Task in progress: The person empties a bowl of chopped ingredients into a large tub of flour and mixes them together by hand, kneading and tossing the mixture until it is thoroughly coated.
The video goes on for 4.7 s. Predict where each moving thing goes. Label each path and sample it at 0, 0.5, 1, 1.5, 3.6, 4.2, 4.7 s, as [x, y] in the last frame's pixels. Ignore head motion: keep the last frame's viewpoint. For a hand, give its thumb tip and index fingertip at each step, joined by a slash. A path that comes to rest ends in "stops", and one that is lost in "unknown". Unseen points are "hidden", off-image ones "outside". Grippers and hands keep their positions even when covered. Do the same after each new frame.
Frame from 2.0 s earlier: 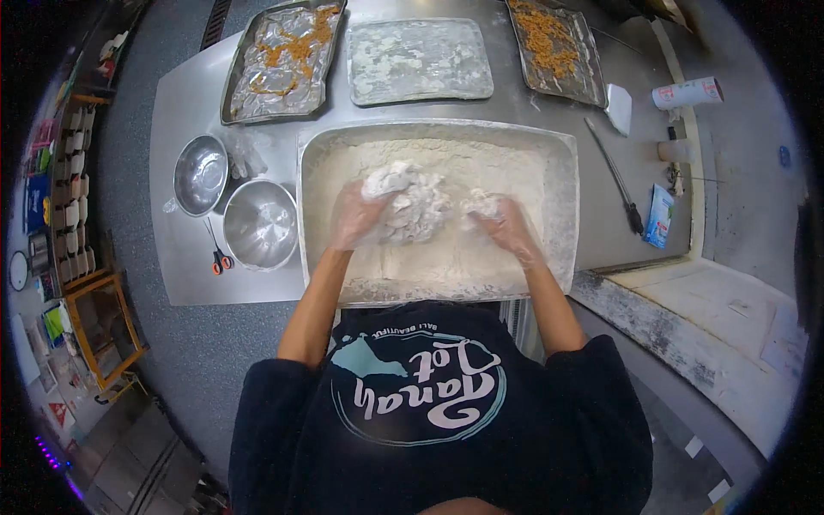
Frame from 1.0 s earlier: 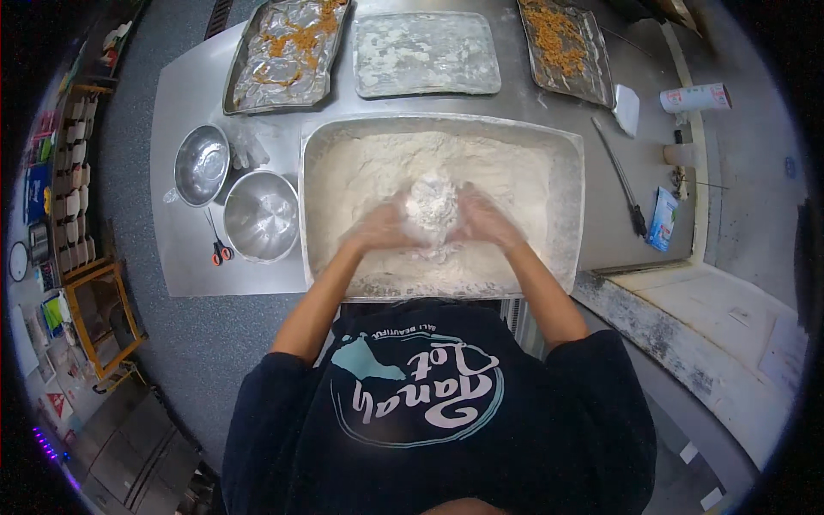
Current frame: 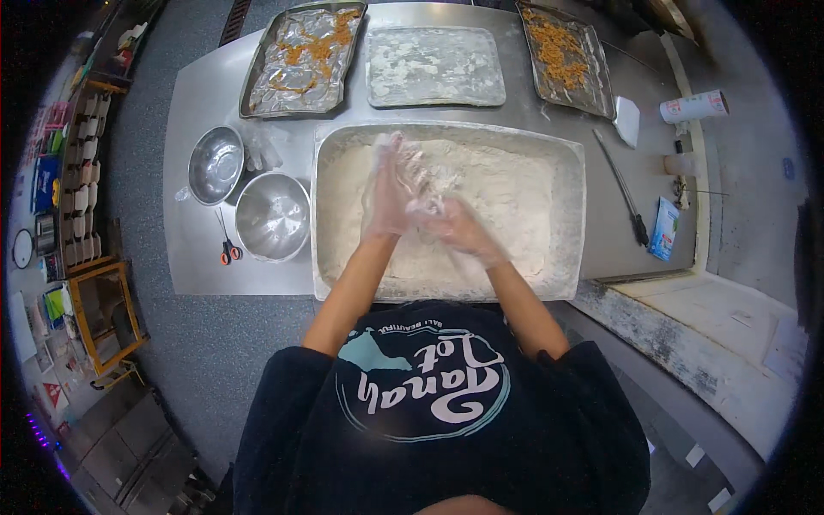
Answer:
flour-coated chopped food pieces: [425, 193] [429, 189] [431, 203] [429, 207] [426, 199] [402, 204] [416, 204]
left hand: [401, 155]/[406, 140] [423, 196]/[395, 164] [403, 208]/[404, 187] [399, 195]/[372, 159] [417, 221]/[396, 184] [387, 209]/[365, 173] [412, 233]/[401, 201]
right hand: [420, 214]/[424, 209] [441, 197]/[451, 165] [461, 200]/[466, 184] [480, 193]/[496, 162] [443, 215]/[440, 175] [489, 195]/[499, 193] [422, 228]/[425, 185]

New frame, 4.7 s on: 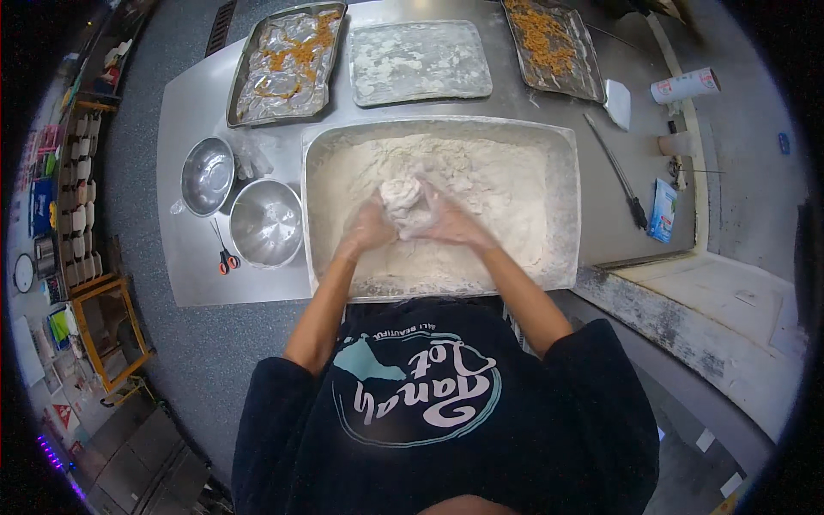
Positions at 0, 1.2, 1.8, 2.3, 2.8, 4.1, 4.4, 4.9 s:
flour-coated chopped food pieces: [407, 201] [425, 215] [428, 208] [426, 205] [451, 187] [421, 200] [422, 208] [410, 204]
left hand: [405, 230]/[392, 199] [426, 223]/[410, 217] [425, 225]/[407, 215] [380, 207]/[370, 197] [420, 159]/[363, 141] [400, 203]/[373, 170] [399, 219]/[367, 169] [397, 228]/[376, 193]
right hand: [414, 225]/[415, 182] [443, 238]/[435, 210] [443, 224]/[438, 201] [476, 205]/[476, 189] [406, 240]/[407, 231] [451, 200]/[455, 177] [458, 209]/[460, 175] [425, 217]/[423, 182]

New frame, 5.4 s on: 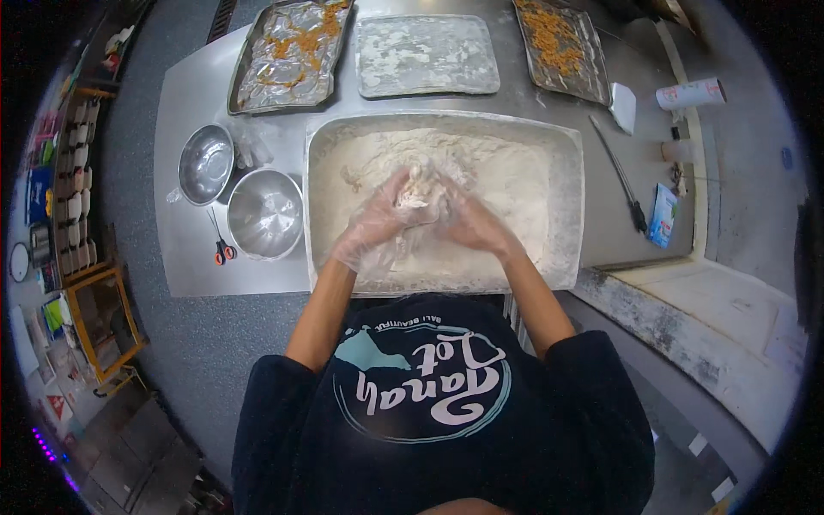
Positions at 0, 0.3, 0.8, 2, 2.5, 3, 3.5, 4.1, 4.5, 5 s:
flour-coated chopped food pieces: [420, 193] [419, 195] [407, 196] [434, 202] [421, 199] [420, 199] [437, 191] [420, 196] [430, 190] [439, 191]
left hand: [428, 211]/[411, 169] [401, 216]/[382, 187] [369, 195]/[356, 171] [370, 186]/[367, 160] [370, 182]/[358, 175] [397, 189]/[394, 188] [413, 168]/[394, 156] [407, 230]/[374, 190] [393, 185]/[371, 161] [405, 202]/[374, 161]
right hand: [434, 220]/[434, 173] [449, 202]/[449, 184] [478, 179]/[486, 163] [467, 235]/[470, 180] [489, 207]/[489, 177] [450, 177]/[456, 151] [469, 190]/[479, 175] [457, 229]/[458, 184] [465, 210]/[461, 191] [474, 196]/[486, 161]

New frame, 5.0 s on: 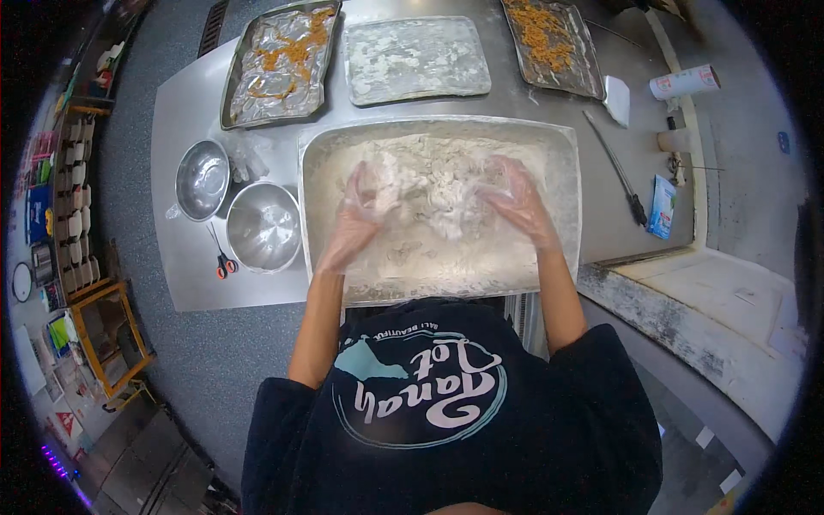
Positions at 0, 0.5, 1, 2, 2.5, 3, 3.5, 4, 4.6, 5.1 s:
flour-coated chopped food pieces: [435, 196] [430, 189] [415, 182] [424, 189] [430, 191] [429, 196] stops
left hand: [401, 209]/[369, 169] [411, 197]/[396, 179] [412, 190]/[391, 163] [404, 197]/[385, 179] [395, 199]/[382, 183] [404, 236]/[378, 176] [409, 210]/[390, 194] [411, 219]/[387, 168] [402, 208]/[387, 200] [411, 210]/[396, 161]
right hand: [470, 199]/[482, 163] [454, 194]/[454, 170] [425, 189]/[429, 159] [448, 195]/[441, 172] [465, 191]/[470, 164] [463, 234]/[463, 180] [475, 193]/[480, 181] [468, 209]/[468, 156] [469, 195]/[481, 175] [471, 204]/[472, 172]

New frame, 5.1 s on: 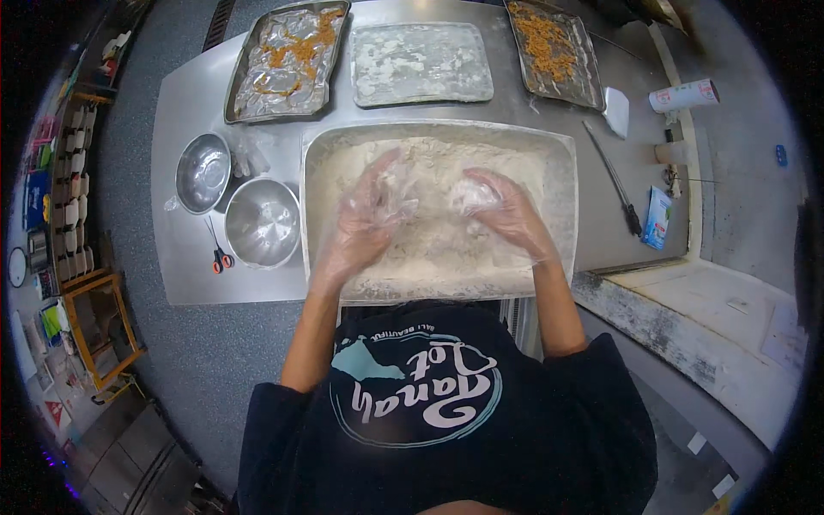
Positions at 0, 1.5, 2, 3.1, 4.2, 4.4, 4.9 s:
left hand: [412, 212]/[400, 163] [405, 217]/[388, 201] [404, 209]/[391, 198] [394, 199]/[385, 183] [413, 208]/[405, 174] [425, 224]/[399, 183] [401, 203]/[389, 170]
right hand: [470, 209]/[472, 178] [472, 216]/[480, 191] [482, 209]/[482, 189] [459, 205]/[465, 185] [449, 210]/[449, 185] [438, 224]/[442, 185] [464, 200]/[463, 181]

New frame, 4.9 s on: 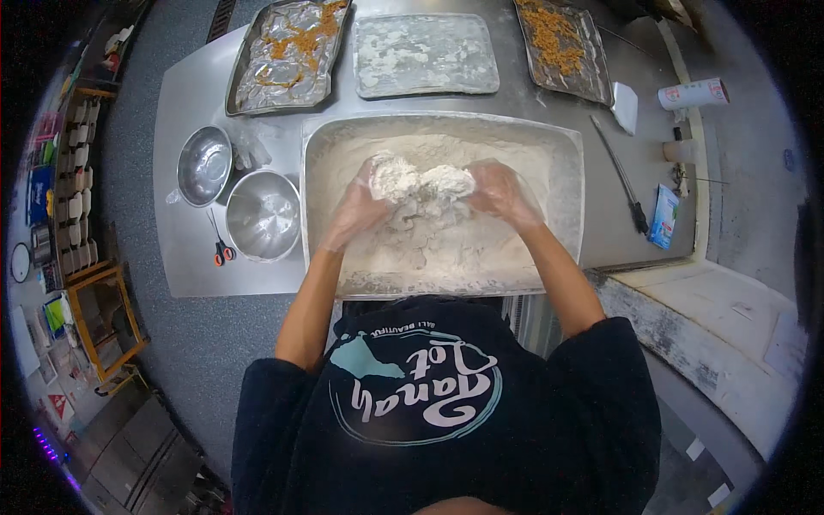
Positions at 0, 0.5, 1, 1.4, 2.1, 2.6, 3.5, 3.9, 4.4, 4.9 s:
flour-coated chopped food pieces: [420, 188] [425, 200] [425, 193] [428, 199] [436, 199] [433, 190] [429, 189] [433, 195] [435, 189] [431, 170]
left hand: [403, 195]/[391, 162] [408, 215]/[385, 162] [390, 200]/[383, 171] [398, 204]/[392, 161] [414, 195]/[400, 177] [420, 203]/[399, 158] [398, 193]/[390, 170] [398, 193]/[395, 162] [401, 174]/[377, 145] [427, 171]/[412, 157]
right hand: [468, 193]/[467, 173] [472, 216]/[466, 172] [460, 197]/[470, 173] [471, 196]/[476, 174] [473, 203]/[482, 187] [463, 205]/[460, 166] [481, 195]/[472, 156] [495, 191]/[486, 153] [466, 187]/[478, 156] [444, 183]/[446, 155]

